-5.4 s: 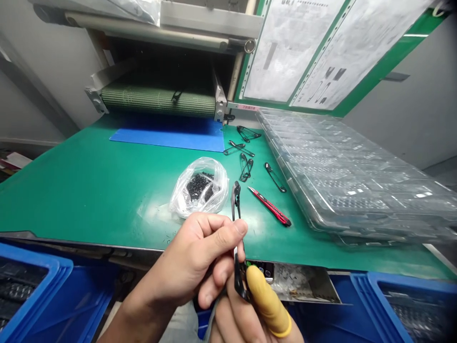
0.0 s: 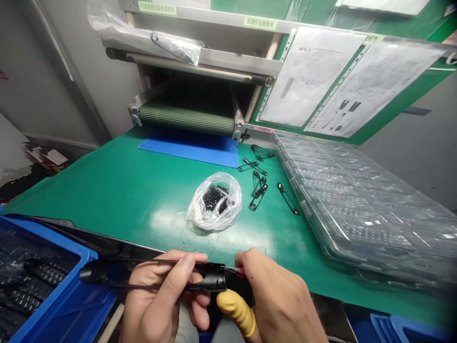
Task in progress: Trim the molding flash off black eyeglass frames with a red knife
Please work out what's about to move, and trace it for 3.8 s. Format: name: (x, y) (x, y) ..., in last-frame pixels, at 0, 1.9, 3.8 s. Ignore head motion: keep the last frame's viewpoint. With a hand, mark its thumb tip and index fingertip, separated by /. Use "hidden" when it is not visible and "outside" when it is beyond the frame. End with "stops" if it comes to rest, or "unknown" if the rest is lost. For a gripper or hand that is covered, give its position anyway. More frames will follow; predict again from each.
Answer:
red utility knife: (239, 272) (256, 332) (255, 309)
right hand: (222, 295)/(238, 282) outside (240, 321)/(250, 336)

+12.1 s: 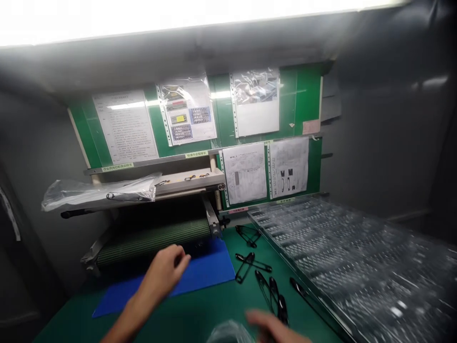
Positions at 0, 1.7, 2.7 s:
left hand: (187, 252)/(181, 263) outside unknown
right hand: (226, 299)/(227, 290) (234, 333)/(236, 340) unknown

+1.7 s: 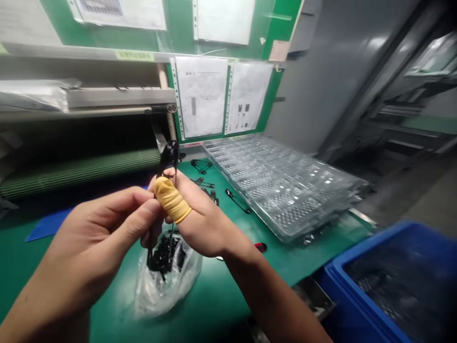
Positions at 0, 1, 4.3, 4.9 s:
black eyeglass frame: (164, 205) outside hidden (173, 310)
black eyeglass frame: (238, 201) (238, 201) (235, 208) (205, 284)
left hand: (157, 206)/(159, 223) outside unknown
right hand: (150, 187)/(156, 196) outside (236, 218)/(237, 216) (208, 333)/(189, 321)

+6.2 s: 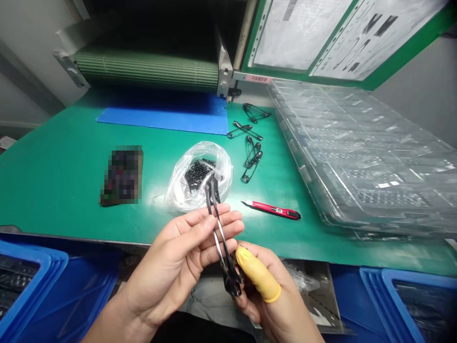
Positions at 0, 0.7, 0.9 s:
right hand: (246, 243)/(230, 278) (241, 256)/(238, 291) (241, 258)/(233, 283)

